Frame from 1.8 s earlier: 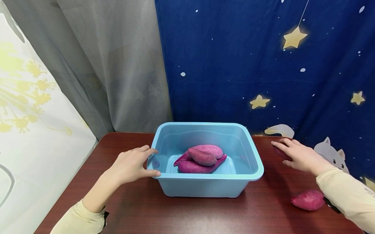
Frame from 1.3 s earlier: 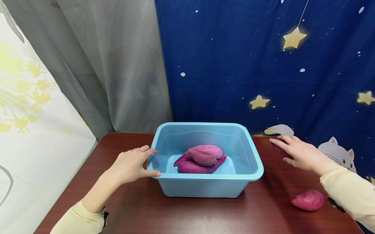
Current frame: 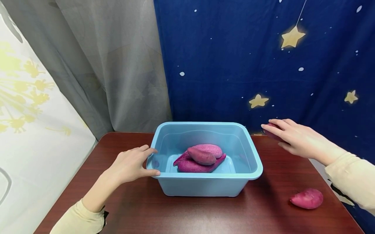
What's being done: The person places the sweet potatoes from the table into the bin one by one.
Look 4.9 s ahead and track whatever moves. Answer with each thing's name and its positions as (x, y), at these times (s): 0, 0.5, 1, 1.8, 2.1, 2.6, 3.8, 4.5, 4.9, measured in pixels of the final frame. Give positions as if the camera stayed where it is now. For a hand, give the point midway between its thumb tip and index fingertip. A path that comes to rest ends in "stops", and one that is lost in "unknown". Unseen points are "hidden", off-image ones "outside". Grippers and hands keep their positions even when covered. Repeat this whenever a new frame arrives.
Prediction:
dark purple sweet potato: (274, 135) (261, 127) (240, 123) (217, 124) (208, 127) (201, 132) (198, 148) (198, 154) (197, 155)
right hand: (269, 136) (256, 130) (235, 126) (210, 127) (202, 130) (194, 136) (190, 150) (190, 155) (190, 156)

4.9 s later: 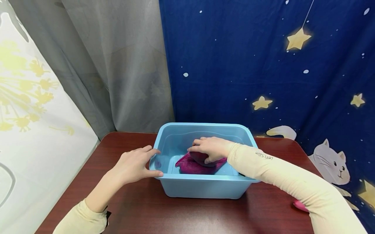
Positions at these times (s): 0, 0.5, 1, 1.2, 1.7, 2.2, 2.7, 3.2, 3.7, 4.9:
bright pink-red sweet potato: (303, 205) (303, 205) (303, 205) (303, 205) (303, 205) (303, 205) (303, 205) (303, 205) (303, 205) (313, 205)
right hand: (193, 157) (194, 153) (199, 146) (203, 145) (221, 140) (243, 142) (264, 148) (278, 165) (290, 180) (301, 203)

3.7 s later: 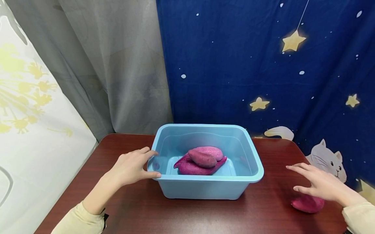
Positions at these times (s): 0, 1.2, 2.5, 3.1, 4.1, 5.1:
bright pink-red sweet potato: (308, 203) (306, 203) (292, 191) (290, 183) (292, 172) (294, 159)
right hand: (287, 179) (299, 203) (290, 192) (288, 185) (291, 173) (293, 162)

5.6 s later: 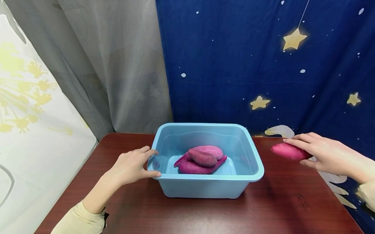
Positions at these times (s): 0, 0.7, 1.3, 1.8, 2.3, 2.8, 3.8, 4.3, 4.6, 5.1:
bright pink-red sweet potato: (291, 151) (281, 143) (267, 135) (252, 131) (236, 127) (225, 127) (205, 131) (200, 136) (199, 142) (201, 148)
right hand: (292, 153) (277, 144) (266, 135) (251, 130) (236, 127) (223, 127) (204, 132) (198, 137) (197, 142) (200, 147)

